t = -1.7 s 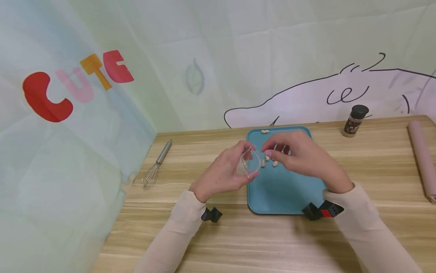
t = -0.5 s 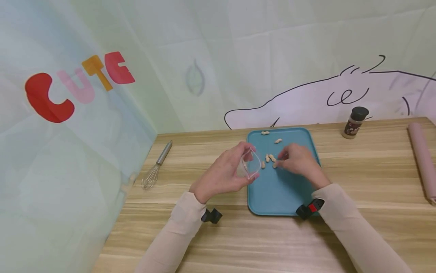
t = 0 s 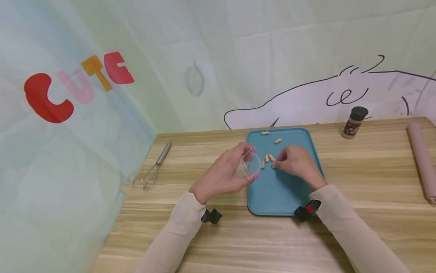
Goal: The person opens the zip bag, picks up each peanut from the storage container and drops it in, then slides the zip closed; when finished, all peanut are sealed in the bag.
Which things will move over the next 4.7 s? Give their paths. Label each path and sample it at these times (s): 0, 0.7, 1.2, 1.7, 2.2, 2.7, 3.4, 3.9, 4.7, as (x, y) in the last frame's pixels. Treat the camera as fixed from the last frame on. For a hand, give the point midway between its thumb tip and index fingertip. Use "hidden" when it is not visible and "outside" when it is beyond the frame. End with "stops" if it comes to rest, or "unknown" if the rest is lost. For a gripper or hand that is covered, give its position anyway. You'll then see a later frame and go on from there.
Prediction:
peanut in shell: (275, 165) (272, 157) (269, 151) (264, 149) (257, 154) (250, 170) hidden hidden hidden
right hand: (267, 163) (265, 159) (262, 151) (258, 150) (250, 154) (250, 155) (255, 148) (260, 153) (261, 156)

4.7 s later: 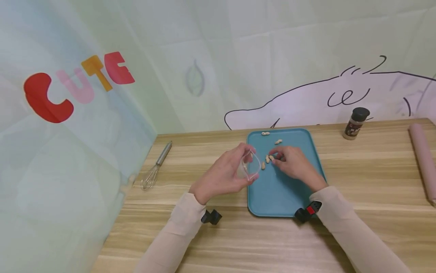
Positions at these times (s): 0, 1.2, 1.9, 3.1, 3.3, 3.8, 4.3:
peanut in shell: (272, 158) (272, 148) (264, 147) hidden hidden hidden hidden
right hand: (262, 157) (263, 148) (255, 147) (252, 154) (256, 148) (264, 135) (260, 133)

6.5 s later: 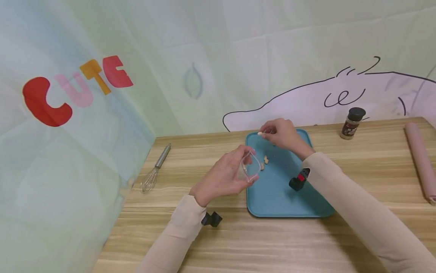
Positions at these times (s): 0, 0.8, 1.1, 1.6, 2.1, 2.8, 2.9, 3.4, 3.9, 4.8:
peanut in shell: (261, 133) (261, 155) (258, 159) (250, 172) hidden hidden hidden hidden hidden hidden
peanut in shell: (262, 166) (262, 166) (262, 166) (262, 166) (262, 166) (262, 166) (262, 166) (261, 169) (260, 171) (260, 153)
right hand: (252, 134) (252, 157) (251, 161) (250, 162) (253, 153) (252, 162) (253, 163) (253, 168) (252, 170) (252, 153)

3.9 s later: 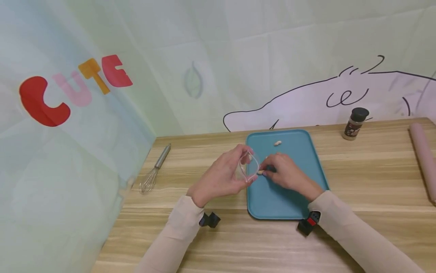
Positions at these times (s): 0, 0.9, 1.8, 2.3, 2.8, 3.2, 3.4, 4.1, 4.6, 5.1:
peanut in shell: (260, 172) (260, 154) (251, 158) hidden hidden hidden hidden hidden hidden hidden
peanut in shell: (267, 161) (267, 161) (267, 161) (267, 161) (267, 161) (267, 162) (268, 165) (268, 167) (268, 153) (261, 154)
right hand: (253, 171) (253, 154) (248, 157) (255, 151) (259, 156) (258, 160) (259, 163) (260, 166) (260, 152) (254, 153)

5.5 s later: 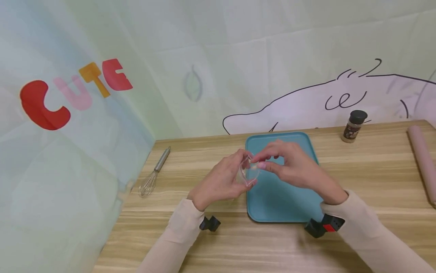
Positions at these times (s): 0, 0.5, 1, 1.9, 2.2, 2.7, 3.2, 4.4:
right hand: (247, 163) (255, 148) (263, 143) (267, 146) (266, 146) (262, 145) (259, 147) (248, 170)

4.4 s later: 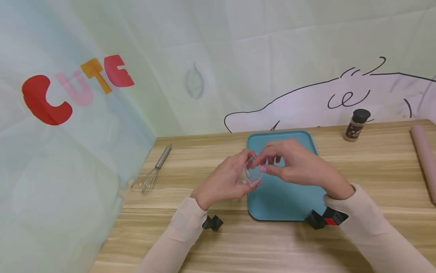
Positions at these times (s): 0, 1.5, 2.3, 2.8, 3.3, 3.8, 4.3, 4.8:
peanut in shell: hidden hidden hidden (264, 144) (269, 144) (266, 166) (264, 171) hidden
right hand: (250, 168) (245, 156) (245, 154) (255, 144) (258, 146) (258, 167) (256, 169) (254, 165)

